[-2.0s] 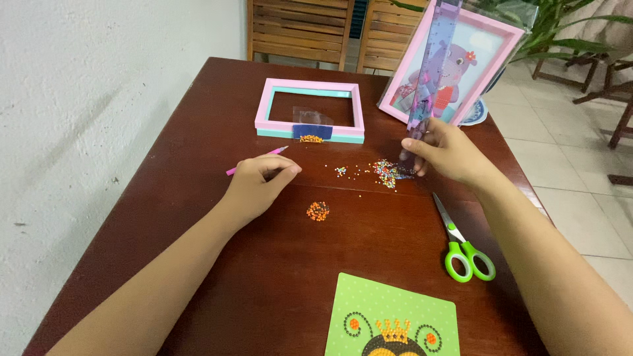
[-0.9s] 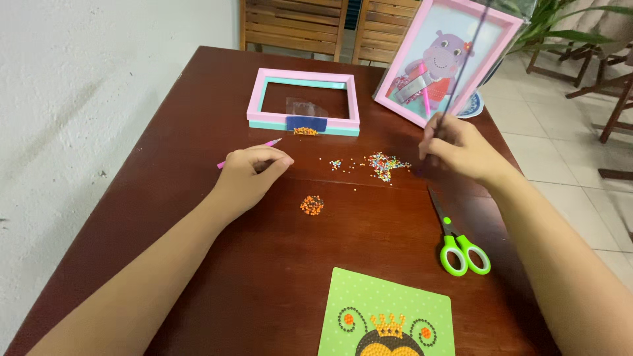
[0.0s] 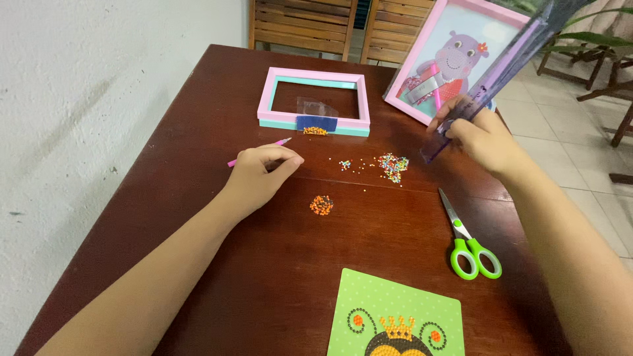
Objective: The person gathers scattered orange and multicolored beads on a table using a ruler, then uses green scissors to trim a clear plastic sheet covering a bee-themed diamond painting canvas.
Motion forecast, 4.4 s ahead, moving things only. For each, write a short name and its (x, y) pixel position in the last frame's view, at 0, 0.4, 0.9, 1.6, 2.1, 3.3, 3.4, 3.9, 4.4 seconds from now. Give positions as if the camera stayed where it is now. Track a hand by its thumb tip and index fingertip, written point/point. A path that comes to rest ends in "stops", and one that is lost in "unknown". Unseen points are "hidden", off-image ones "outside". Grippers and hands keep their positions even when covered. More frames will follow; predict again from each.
translucent purple ruler: (506, 67) (483, 58) (465, 58) (450, 58) (462, 52) (516, 104) (509, 93) (449, 54) (405, 63)
right hand: (443, 134)/(432, 121) (426, 130)/(419, 123) (420, 130)/(421, 125) (402, 140)/(394, 130) (403, 127)/(405, 125) (396, 157)/(388, 157) (394, 156)/(392, 155) (380, 125)/(380, 104) (340, 131)/(359, 109)

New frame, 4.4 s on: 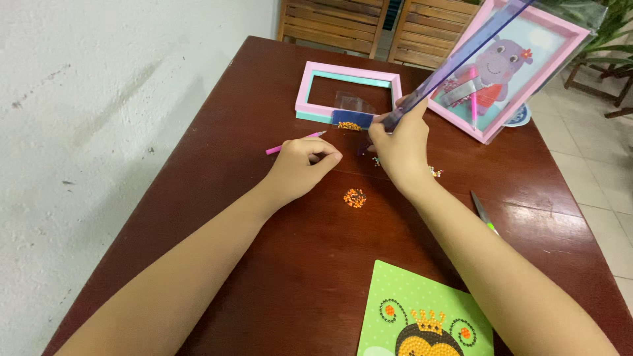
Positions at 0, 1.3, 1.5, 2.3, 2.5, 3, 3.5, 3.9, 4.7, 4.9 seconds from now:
translucent purple ruler: (452, 63) (505, 82) (515, 86) (466, 56) (453, 57) (457, 60) (497, 69) (516, 86) (492, 75) (513, 86)
pile of multicolored beads: (432, 172) (423, 174) (422, 174) (428, 171) (429, 171) (429, 171) (420, 171) (413, 171) stops
left hand: (336, 157)/(342, 160) (335, 161)/(341, 163) (335, 162)/(341, 164) (331, 149)/(336, 152) stops
right hand: (378, 128)/(399, 107) (419, 148)/(437, 127) (426, 152)/(444, 131) (366, 107)/(391, 95) (366, 107)/(386, 96) (372, 112)/(390, 102) (396, 125)/(416, 115) (420, 136)/(440, 125) (406, 125)/(426, 113) (418, 133)/(439, 120)

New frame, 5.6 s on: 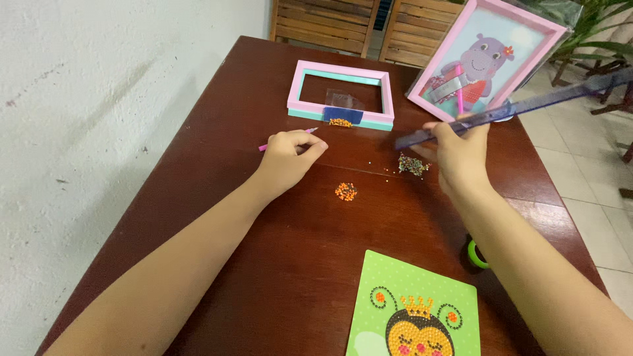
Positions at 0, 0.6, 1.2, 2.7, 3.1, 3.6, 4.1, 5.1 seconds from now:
translucent purple ruler: (514, 109) (500, 91) (519, 95) (494, 71) (513, 79) (479, 75) (529, 81) (501, 73)
left hand: (318, 147)/(324, 149) (319, 147)/(325, 148) (318, 147)/(323, 148) (317, 147)/(322, 149) (321, 145)/(321, 161) (320, 146)/(318, 163) (320, 145)/(319, 162) (317, 146)/(322, 148)
right hand: (432, 125)/(454, 116) (403, 146)/(422, 126) (425, 138)/(443, 119) (428, 140)/(434, 118) (452, 142)/(448, 138) (432, 145)/(424, 146) (467, 127)/(477, 111) (438, 144)/(449, 134)

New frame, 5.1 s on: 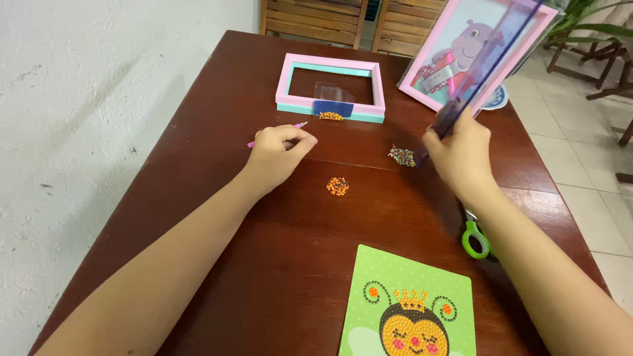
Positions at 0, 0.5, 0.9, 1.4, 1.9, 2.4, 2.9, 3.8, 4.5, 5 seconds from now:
translucent purple ruler: (490, 59) (490, 56) (488, 54) (504, 73) (516, 100) (519, 97) (504, 96) (508, 94) (512, 86) (501, 80)
right hand: (429, 135)/(440, 124) (439, 125)/(447, 113) (432, 123)/(439, 111) (408, 128)/(410, 122) (409, 141)/(407, 132) (418, 141)/(413, 131) (406, 151)/(414, 124) (418, 146)/(425, 117) (425, 135)/(431, 115) (413, 142)/(408, 136)

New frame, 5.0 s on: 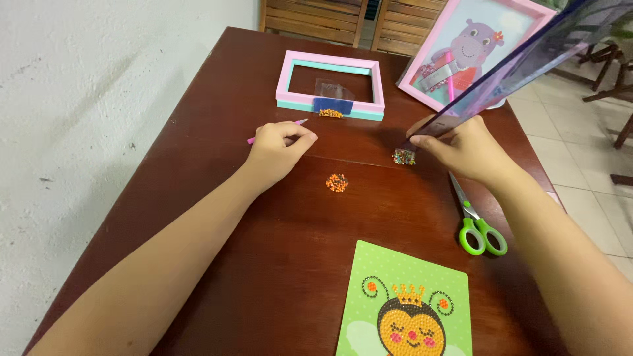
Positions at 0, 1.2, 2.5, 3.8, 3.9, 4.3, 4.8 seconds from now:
translucent purple ruler: (500, 79) (496, 79) (469, 63) (505, 61) (497, 64) (473, 50) (509, 58)
right hand: (412, 140)/(407, 134) (408, 139)/(405, 133) (406, 130)/(405, 124) (434, 112)/(438, 110) (439, 117)/(439, 116) (419, 125)/(421, 119) (437, 110)/(436, 107)

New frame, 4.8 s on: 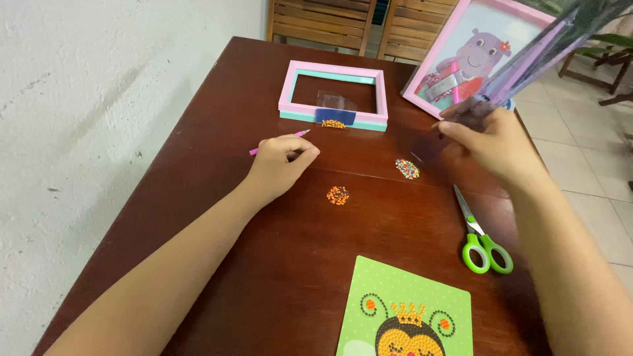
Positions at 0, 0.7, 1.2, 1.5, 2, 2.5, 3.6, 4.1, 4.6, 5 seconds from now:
translucent purple ruler: (516, 71) (517, 97) (519, 97) (526, 93) (531, 93) (525, 94) (489, 81) (471, 78) (482, 78) (480, 78)
right hand: (442, 123)/(441, 120) (438, 154)/(447, 143) (439, 151)/(446, 139) (446, 149)/(449, 135) (457, 149)/(456, 128) (447, 147)/(445, 124) (419, 147)/(437, 133) (417, 145)/(440, 139) (416, 138)/(435, 145) (418, 132)/(429, 135)

